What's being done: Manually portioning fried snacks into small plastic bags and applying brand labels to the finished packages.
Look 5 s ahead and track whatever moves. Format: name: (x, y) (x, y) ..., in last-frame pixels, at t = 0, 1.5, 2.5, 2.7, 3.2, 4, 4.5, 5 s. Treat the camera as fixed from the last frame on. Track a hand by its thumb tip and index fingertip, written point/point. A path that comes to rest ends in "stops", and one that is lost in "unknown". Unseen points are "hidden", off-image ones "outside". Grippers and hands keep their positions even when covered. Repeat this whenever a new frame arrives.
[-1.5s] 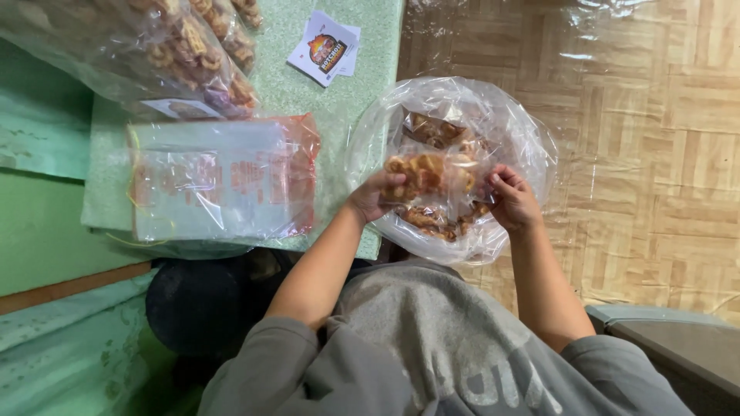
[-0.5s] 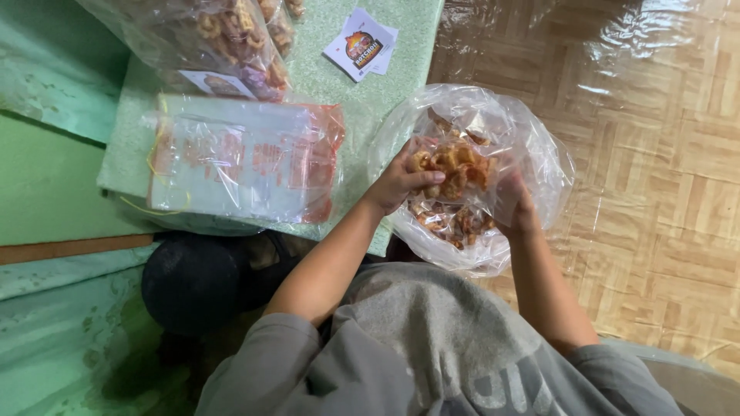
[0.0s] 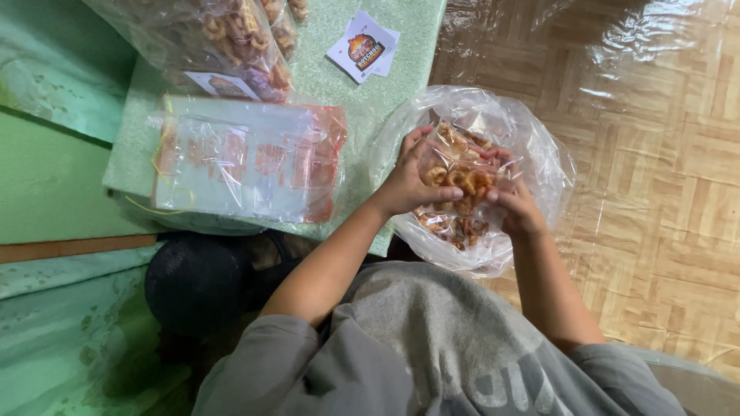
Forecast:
small packet of fried snacks: (460, 173) (425, 179) (436, 170) (406, 167) (385, 160) (339, 117) (336, 106) (346, 102)
large clear plastic packaging bag: hidden hidden (258, 168) (256, 171) (277, 172) (357, 161) (375, 173) (374, 171)
left hand: (462, 201)/(443, 158) (442, 208)/(419, 171) (328, 166)/(338, 131) (331, 180)/(340, 125) (360, 181)/(374, 118) (322, 163)/(292, 158) (333, 207)/(329, 207) (328, 213)/(325, 212)
right hand: (476, 198)/(480, 143) (426, 200)/(427, 158) (462, 155)/(421, 151) (446, 153)/(398, 155) (362, 167)/(384, 141) (325, 143)/(351, 117) (328, 134)/(340, 99) (333, 126)/(355, 101)

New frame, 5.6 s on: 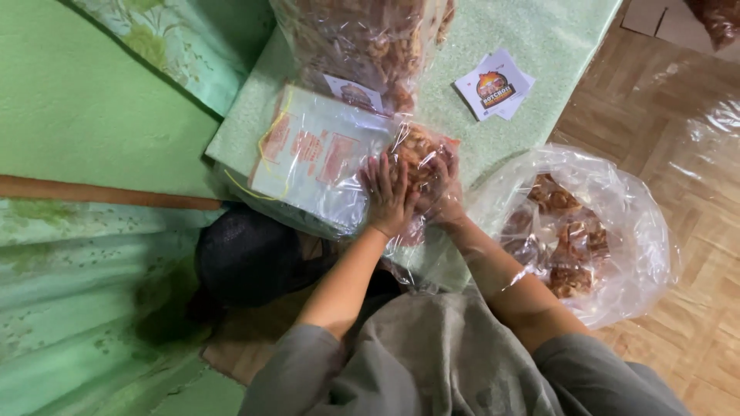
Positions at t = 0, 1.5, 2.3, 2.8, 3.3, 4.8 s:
small packet of fried snacks: (421, 156) (486, 153) (470, 151) (475, 154) (476, 154) (454, 143)
large clear plastic packaging bag: (451, 214) (477, 214) (473, 215) (475, 217) (471, 218) (439, 209)
flat pack of plastic bags with red print: (338, 158) (342, 163) (338, 161) (338, 156) (308, 149) (302, 152)
left hand: (419, 189)/(406, 159) (460, 211)/(462, 177) (375, 196)/(375, 184) (395, 204)/(398, 192) (358, 202)/(371, 182) (434, 202)/(433, 155)
right hand: (410, 189)/(430, 151) (463, 167)/(505, 158) (419, 173)/(460, 159) (422, 191)/(456, 161) (429, 189)/(461, 155) (566, 334)/(549, 323)

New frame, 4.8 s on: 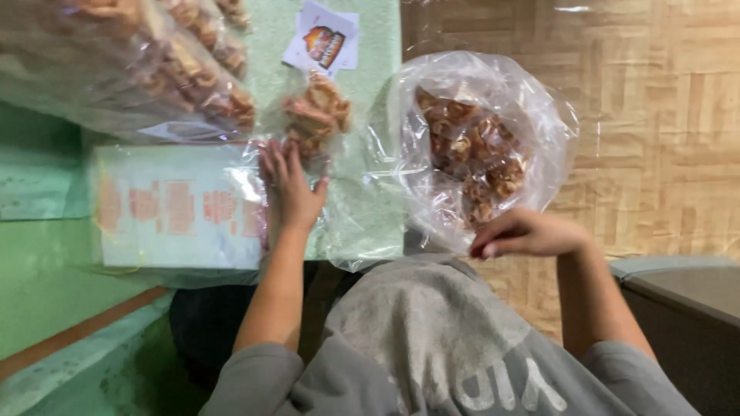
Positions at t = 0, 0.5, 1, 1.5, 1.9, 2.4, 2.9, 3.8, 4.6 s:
small packet of fried snacks: hidden hidden (457, 144) (459, 136) (465, 161) (456, 125) (456, 139) (481, 174) (474, 174)
left hand: (325, 185)/(293, 143) (450, 147)/(455, 124) (448, 164)/(422, 142) (459, 139)/(447, 132) (469, 178)/(469, 156) (449, 128)/(436, 105) (439, 145)/(439, 122) (490, 195)/(462, 148) (480, 205)/(449, 150)
right hand: (479, 252)/(464, 249) (462, 155)/(454, 140) (476, 141)/(476, 139) (479, 165)/(474, 141) (493, 142)/(471, 145) (441, 209)/(443, 186) (491, 176)/(498, 142) (491, 187)/(493, 133) (480, 204)/(471, 157)

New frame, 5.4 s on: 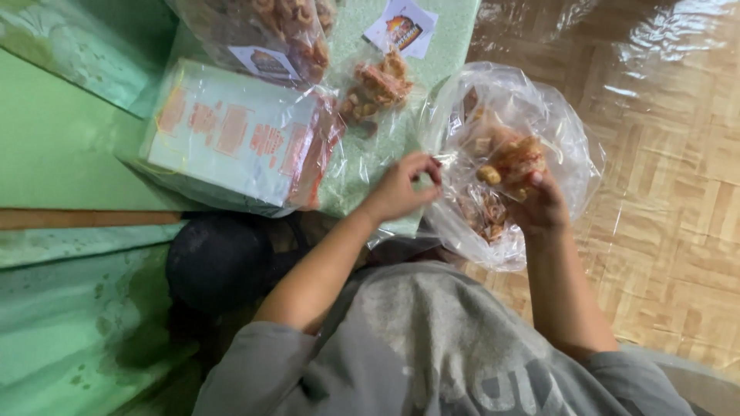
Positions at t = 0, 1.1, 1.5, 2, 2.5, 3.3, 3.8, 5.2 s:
small packet of fried snacks: (511, 162) (448, 205) (416, 169) (390, 152) (325, 120) (340, 130) (338, 126) (345, 122)
large clear plastic packaging bag: (382, 156) (377, 154) (384, 149) (397, 145) (390, 143) (410, 162) (405, 162) (408, 154)
left hand: (442, 195)/(438, 185) (392, 200)/(430, 179) (412, 208)/(444, 191) (433, 195)/(464, 162) (422, 206)/(461, 176) (364, 125)/(372, 97) (360, 125)/(370, 96) (361, 119)/(371, 95)
right hand: (533, 166)/(505, 138) (449, 222)/(457, 204) (410, 189)/(417, 170) (380, 146)/(373, 128) (307, 149)/(330, 114) (380, 145)/(373, 130) (375, 105)/(379, 108) (394, 107)/(401, 93)

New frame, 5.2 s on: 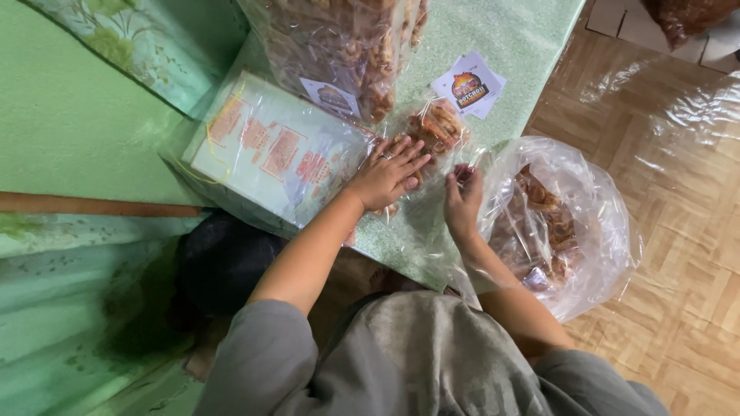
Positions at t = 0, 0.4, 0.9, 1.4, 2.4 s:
left hand: (417, 181)/(431, 158) (417, 213)/(432, 170) (413, 239)/(437, 224) (419, 247)/(435, 206) (406, 185)/(416, 161)
right hand: (450, 173)/(460, 162) (441, 188)/(442, 185) (398, 224)/(395, 216) (416, 211)/(408, 200) (423, 181)/(442, 173)

